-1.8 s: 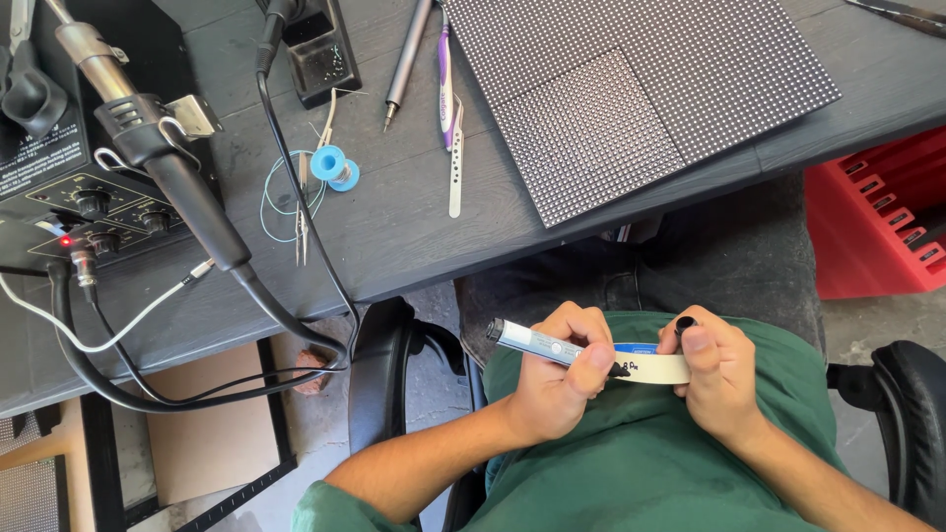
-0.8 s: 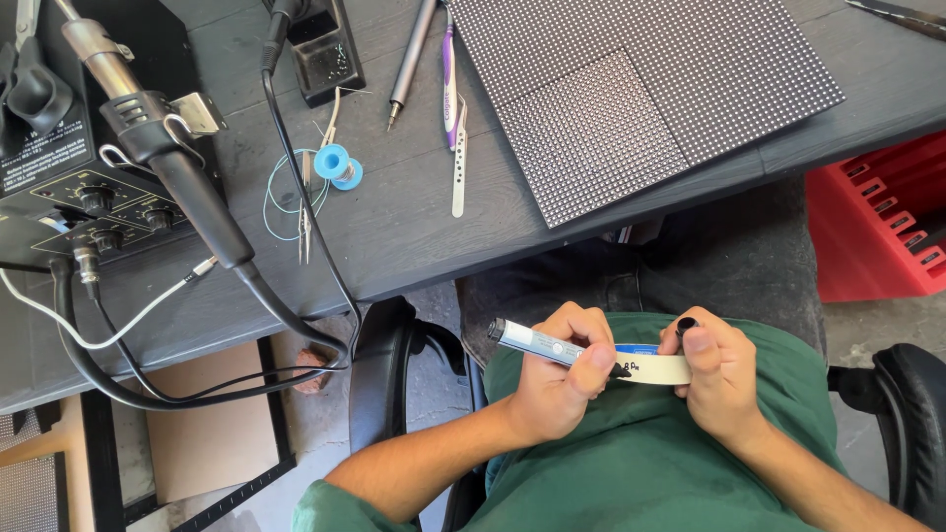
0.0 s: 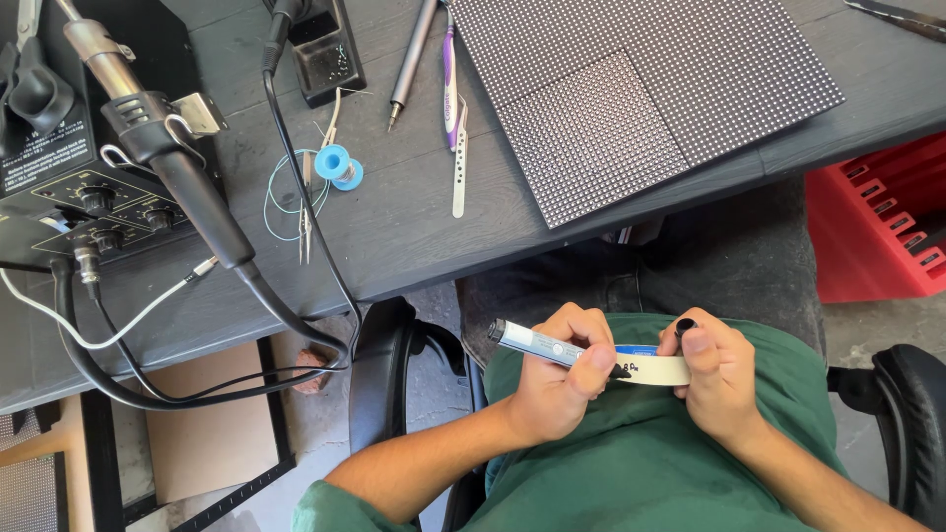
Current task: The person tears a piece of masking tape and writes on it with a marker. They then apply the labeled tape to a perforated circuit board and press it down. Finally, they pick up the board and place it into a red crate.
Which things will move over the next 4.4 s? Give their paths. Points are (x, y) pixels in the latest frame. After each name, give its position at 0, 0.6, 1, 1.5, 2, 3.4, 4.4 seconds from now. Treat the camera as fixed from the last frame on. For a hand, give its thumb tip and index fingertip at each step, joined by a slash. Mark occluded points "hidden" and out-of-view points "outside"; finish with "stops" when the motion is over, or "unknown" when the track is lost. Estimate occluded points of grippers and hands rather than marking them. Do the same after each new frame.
grey marker pen: (544, 346) (544, 347) (545, 345) (551, 340) (572, 344) (598, 353) (602, 354)
left hand: (609, 345)/(600, 357) (609, 345)/(600, 357) (609, 343)/(600, 355) (613, 332)/(603, 354) (633, 341)/(624, 348) (652, 344)/(640, 358) (651, 344)/(646, 360)

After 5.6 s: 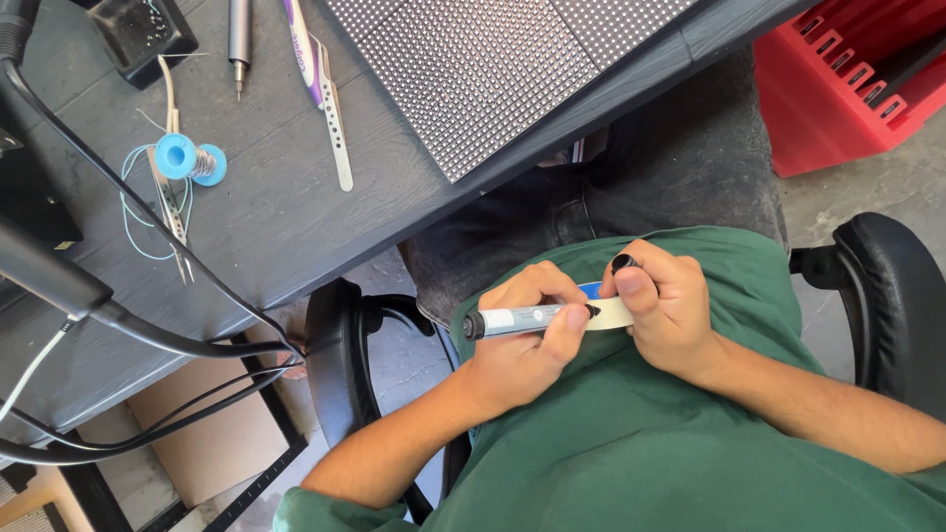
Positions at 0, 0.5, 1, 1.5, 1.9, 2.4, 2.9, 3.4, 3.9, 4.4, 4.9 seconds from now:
grey marker pen: (526, 319) (532, 323) (532, 327) (538, 327) (533, 327) (503, 308) (526, 289) (525, 286) (545, 280) (599, 248) (658, 239)
black marker cap: (624, 265) (622, 263) (622, 265) (622, 265) (624, 267) (642, 251) (632, 272) (614, 281) (613, 281) hidden hidden
masking tape roll with blue core: (603, 304) (602, 304) (603, 305) (606, 304) (604, 306) (601, 299) (595, 304) (585, 308) (591, 312) (609, 310) (639, 310)
left hand: (579, 301)/(577, 307) (577, 304)/(584, 309) (581, 304)/(585, 310) (586, 306)/(590, 308) (581, 305)/(587, 307) (551, 290)/(549, 262) (537, 303)/(535, 267) (540, 296)/(544, 267) (577, 285)/(566, 252) (618, 267)/(603, 219) (674, 261)/(672, 219)
right hand: (623, 262)/(605, 294) (625, 264)/(603, 295) (625, 266)/(603, 293) (624, 268)/(603, 295) (624, 268)/(603, 296) (675, 246)/(607, 282) (671, 281)/(603, 292) (635, 304)/(592, 299) (632, 295)/(599, 304) (660, 266)/(615, 298) (710, 251)/(637, 288)

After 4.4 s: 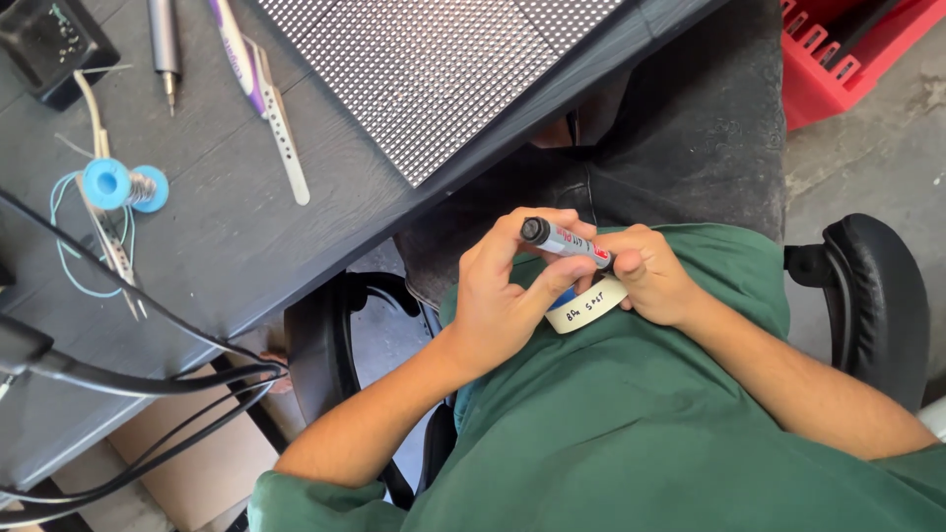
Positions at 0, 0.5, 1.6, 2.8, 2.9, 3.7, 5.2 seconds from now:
grey marker pen: (568, 244) (628, 228) (608, 239) (575, 255) (575, 255) (575, 258) (545, 246)
masking tape roll with blue core: (585, 303) (616, 299) (685, 243) (650, 242) (650, 242) (649, 242) (636, 230)
left hand: (589, 261)/(569, 213) (646, 250)/(639, 207) (657, 261)/(636, 227) (617, 256)/(607, 241) (619, 256)/(606, 242) (617, 254)/(602, 251) (608, 260)/(585, 229)
right hand: (631, 256)/(591, 289) (680, 234)/(612, 275) (750, 202)/(692, 234) (708, 211)/(661, 242) (708, 211)/(661, 242) (707, 211)/(658, 242) (636, 275)/(638, 246)

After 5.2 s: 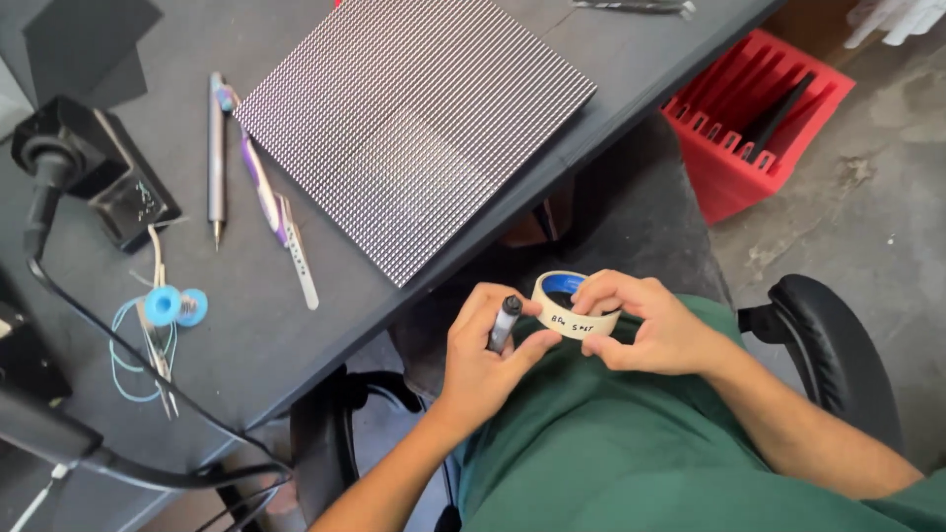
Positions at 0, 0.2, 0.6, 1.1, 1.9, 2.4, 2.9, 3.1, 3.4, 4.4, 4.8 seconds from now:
masking tape roll with blue core: (575, 304) (573, 301) (573, 302) (573, 301) (570, 304) (570, 306) (570, 305) (570, 308) (566, 310) (594, 313) (601, 317)
left hand: (555, 330)/(534, 308) (548, 329)/(529, 307) (546, 332)/(534, 312) (545, 329)/(531, 303) (541, 330)/(527, 319) (542, 333)/(532, 323) (537, 327)/(523, 314) (530, 320)/(528, 308) (525, 325)/(520, 314) (515, 351)/(511, 334) (526, 320)/(498, 301)
right hand: (583, 341)/(580, 317) (577, 339)/(572, 317) (571, 342)/(566, 317) (572, 341)/(569, 315) (571, 345)/(566, 317) (570, 347)/(568, 320) (572, 345)/(566, 319) (572, 345)/(566, 321) (566, 345)/(558, 322) (579, 339)/(564, 316) (577, 313)/(571, 314)

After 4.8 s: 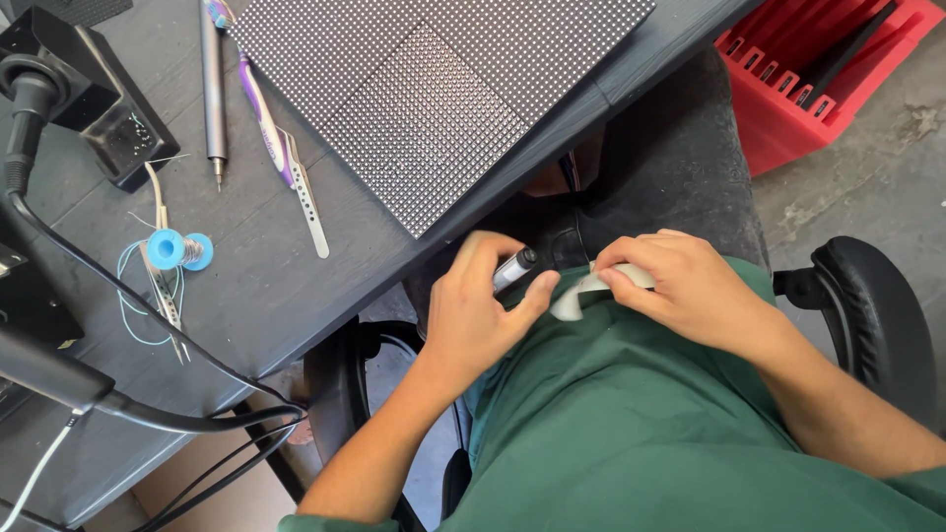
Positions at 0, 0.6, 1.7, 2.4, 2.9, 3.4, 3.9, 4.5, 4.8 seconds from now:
grey marker pen: (511, 270) (564, 316) (396, 242) outside outside outside outside outside outside
masking tape roll with blue core: (627, 275) (606, 278) outside outside stops
labeled strip of masking tape: (575, 299) hidden (479, 189) outside outside outside stops
left hand: (550, 277)/(520, 255) (579, 307)/(580, 295) (480, 221)/(479, 203) outside outside outside outside outside outside
right hand: (605, 271)/(598, 272) (590, 289)/(587, 285) (684, 2)/outside outside outside outside outside outside outside

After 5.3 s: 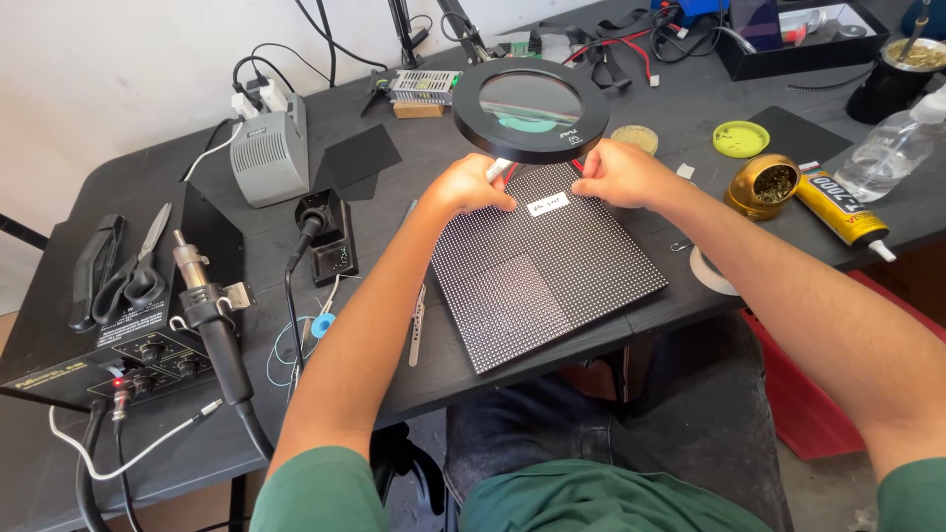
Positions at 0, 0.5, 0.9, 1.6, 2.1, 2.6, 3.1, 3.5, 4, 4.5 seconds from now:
grey marker pen: (498, 168) (505, 182) (499, 172) (564, 306) hidden hidden hidden hidden hidden hidden
black marker cap: hidden hidden hidden hidden (683, 320) (654, 289) (653, 287) stops
left hand: (515, 208)/(501, 196) (516, 202)/(495, 199) (518, 203)/(499, 195) (591, 297)/(603, 315) (540, 172)/(535, 191) (560, 157)/(557, 175) (557, 154)/(557, 171) (558, 147)/(562, 164) (558, 140)/(565, 157) (556, 157)/(566, 175)
right hand: (576, 189)/(591, 177) (590, 223)/(608, 210) (586, 236)/(605, 214) (601, 360)/(614, 356) (671, 330)/(663, 321) (640, 295)/(637, 292) unknown

